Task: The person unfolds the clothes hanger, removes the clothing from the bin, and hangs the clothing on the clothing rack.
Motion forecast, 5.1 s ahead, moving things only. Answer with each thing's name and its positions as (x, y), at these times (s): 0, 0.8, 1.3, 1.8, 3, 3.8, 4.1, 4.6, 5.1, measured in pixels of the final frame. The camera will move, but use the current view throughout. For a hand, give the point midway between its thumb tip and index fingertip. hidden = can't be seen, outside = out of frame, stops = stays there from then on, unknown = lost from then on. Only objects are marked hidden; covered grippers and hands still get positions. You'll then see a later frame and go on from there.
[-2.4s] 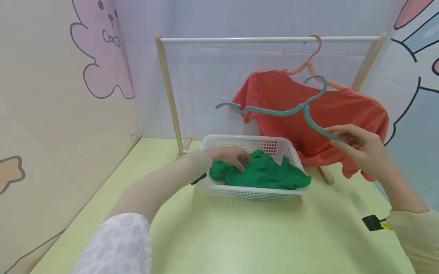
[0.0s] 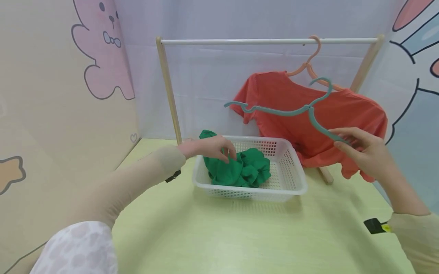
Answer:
green T-shirt: (237, 169) (238, 169) (232, 159) (229, 163) (233, 168) (227, 163) (228, 156) stops
teal clothes hanger: (309, 107) (308, 109) (315, 106) (314, 107) (309, 111) (309, 112) (306, 114) (304, 106) (280, 112)
left hand: (231, 162) (227, 166) (221, 117) (192, 119) (216, 168) (214, 132) (211, 113) (218, 97) (238, 107)
right hand: (333, 139) (333, 141) (337, 139) (336, 140) (332, 143) (333, 143) (331, 144) (327, 139) (304, 141)

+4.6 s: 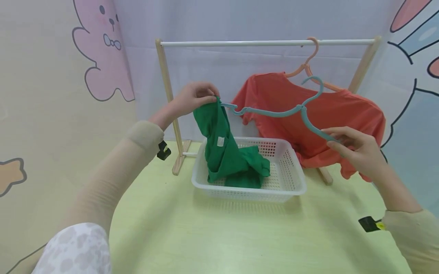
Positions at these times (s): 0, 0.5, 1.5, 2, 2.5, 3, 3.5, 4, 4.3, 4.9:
green T-shirt: (228, 154) (230, 156) (234, 155) (234, 155) (232, 154) (228, 151) (223, 148) (220, 144) (217, 141) (221, 137)
teal clothes hanger: (303, 107) (278, 112) (276, 109) (274, 107) (266, 106) (256, 96) (250, 89) (249, 84) (242, 75) (225, 65)
left hand: (217, 99) (237, 108) (245, 114) (240, 115) (237, 114) (229, 108) (225, 102) (223, 97) (217, 90) (203, 82)
right hand: (326, 139) (303, 141) (299, 138) (298, 137) (291, 134) (276, 134) (245, 152) (231, 166) (232, 171) (257, 157)

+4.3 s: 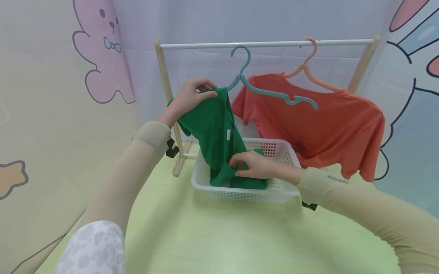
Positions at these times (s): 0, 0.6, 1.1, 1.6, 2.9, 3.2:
green T-shirt: (217, 142) (220, 138) (222, 137) (235, 134) (242, 140) (243, 144)
teal clothes hanger: (241, 76) (224, 66) (221, 62) (222, 61) (222, 87) (228, 90)
left hand: (216, 91) (202, 84) (199, 81) (201, 82) (201, 103) (206, 105)
right hand: (232, 172) (256, 158) (274, 138) (297, 111) (309, 106) (298, 110)

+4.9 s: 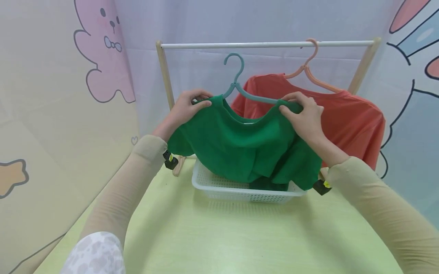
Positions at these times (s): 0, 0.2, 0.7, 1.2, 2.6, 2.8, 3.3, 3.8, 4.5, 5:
green T-shirt: (248, 147) (248, 147) (249, 150) (249, 150) (250, 146) (249, 146) (251, 139) (260, 134) (266, 124) (269, 131)
teal clothes hanger: (235, 84) (236, 85) (239, 89) (248, 90) (256, 87) (253, 85) (257, 76) (262, 72) (267, 57) (264, 67)
left hand: (212, 99) (212, 100) (214, 104) (205, 105) (190, 105) (189, 106) (188, 95) (164, 86) (167, 98) (167, 97)
right hand: (281, 101) (278, 102) (279, 104) (288, 105) (294, 106) (293, 107) (297, 97) (301, 92) (305, 77) (299, 84)

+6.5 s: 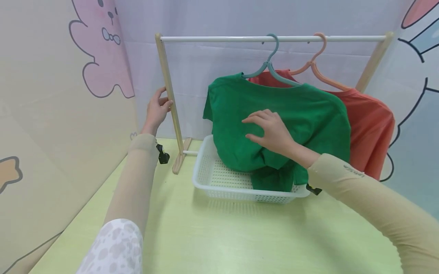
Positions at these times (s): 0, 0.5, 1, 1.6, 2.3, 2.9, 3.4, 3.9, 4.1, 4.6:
green T-shirt: (274, 128) (274, 128) (275, 128) (275, 126) (271, 122) stops
right hand: (244, 129) (239, 152) (248, 164) (251, 150) (255, 135) (264, 109) (262, 128) (249, 134) (248, 139) (250, 126)

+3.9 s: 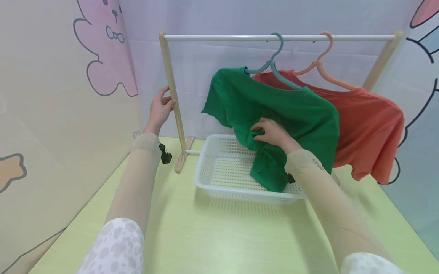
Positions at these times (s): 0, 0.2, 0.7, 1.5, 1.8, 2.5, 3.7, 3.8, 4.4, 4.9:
right hand: (252, 134) (251, 139) (253, 126) (244, 129) (241, 133) (240, 137) (257, 147) (256, 145) (258, 138) (265, 141)

